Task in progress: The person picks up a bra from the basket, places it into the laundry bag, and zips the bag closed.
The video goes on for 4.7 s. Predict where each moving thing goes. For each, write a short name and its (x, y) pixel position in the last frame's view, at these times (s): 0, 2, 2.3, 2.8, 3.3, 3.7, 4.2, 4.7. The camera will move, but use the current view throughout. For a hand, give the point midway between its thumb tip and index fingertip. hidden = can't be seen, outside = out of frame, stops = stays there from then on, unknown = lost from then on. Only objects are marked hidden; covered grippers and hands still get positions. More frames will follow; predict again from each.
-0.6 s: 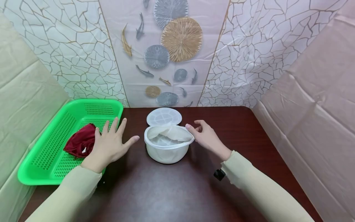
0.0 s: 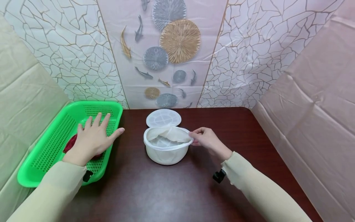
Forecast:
dark red bra: (71, 144) (88, 134) (92, 133) (93, 131) (97, 122) (111, 117) (125, 117) (145, 118)
left hand: (120, 121) (99, 140) (97, 137) (96, 131) (99, 122) (112, 119) (126, 120) (145, 121)

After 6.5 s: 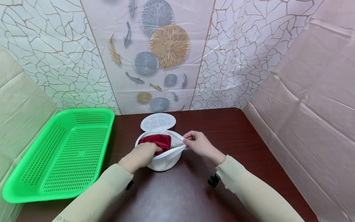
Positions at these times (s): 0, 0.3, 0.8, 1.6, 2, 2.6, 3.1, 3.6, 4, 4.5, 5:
dark red bra: (158, 142) (159, 144) (157, 147) (157, 147) (157, 147) (150, 137) (154, 144) (154, 148) stops
white round mesh laundry bag: (163, 153) (162, 153) (161, 152) (161, 152) (160, 152) (159, 144) (161, 150) stops
left hand: (162, 154) (163, 151) (156, 137) (147, 141) (148, 146) (139, 135) (143, 140) (148, 138) (146, 136) (146, 139) (147, 140)
right hand: (186, 140) (187, 140) (188, 140) (187, 140) (185, 141) (190, 134) (189, 138) (189, 138) (188, 138) (185, 133) (184, 124)

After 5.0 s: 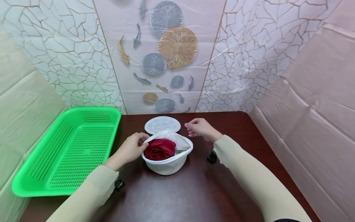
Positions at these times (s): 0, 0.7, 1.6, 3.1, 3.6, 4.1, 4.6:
left hand: (153, 141) (152, 142) (153, 138) (150, 119) (150, 119) (149, 126) (149, 136)
right hand: (189, 126) (181, 130) (184, 122) (184, 118) (185, 117) (187, 121) (188, 128)

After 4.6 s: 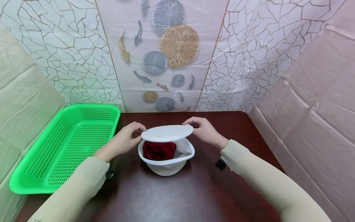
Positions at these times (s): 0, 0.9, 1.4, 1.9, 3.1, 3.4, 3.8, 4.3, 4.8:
white round mesh laundry bag: (166, 151) (166, 151) (166, 151) (166, 152) (165, 159) stops
left hand: (149, 135) (147, 142) (157, 134) (159, 136) (166, 137) stops
right hand: (188, 127) (189, 133) (186, 132) (181, 137) (176, 140) (175, 139) (172, 135) stops

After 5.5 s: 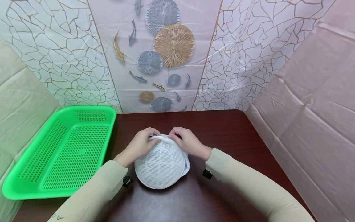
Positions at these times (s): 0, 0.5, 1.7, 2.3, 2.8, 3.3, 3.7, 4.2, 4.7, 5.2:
white round mesh laundry bag: (161, 162) (161, 161) (158, 156) (157, 158) (156, 157) (154, 155) (154, 154) (154, 155) (154, 155) (152, 154)
left hand: (164, 138) (164, 138) (161, 131) (166, 134) (163, 132) (159, 129) (158, 129) (166, 130) (167, 132) (162, 129)

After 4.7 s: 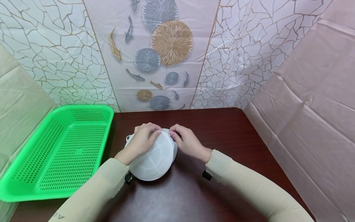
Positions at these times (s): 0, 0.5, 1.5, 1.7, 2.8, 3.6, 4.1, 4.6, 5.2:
white round mesh laundry bag: (152, 155) (150, 153) (150, 150) (153, 149) (154, 153) (151, 156) (152, 155) (153, 153) (161, 149)
left hand: (165, 131) (160, 128) (156, 125) (156, 124) (166, 128) (166, 133) (166, 132) (165, 128) (164, 126)
right hand: (174, 133) (174, 134) (176, 134) (178, 130) (176, 132) (172, 135) (173, 135) (177, 133) (180, 129)

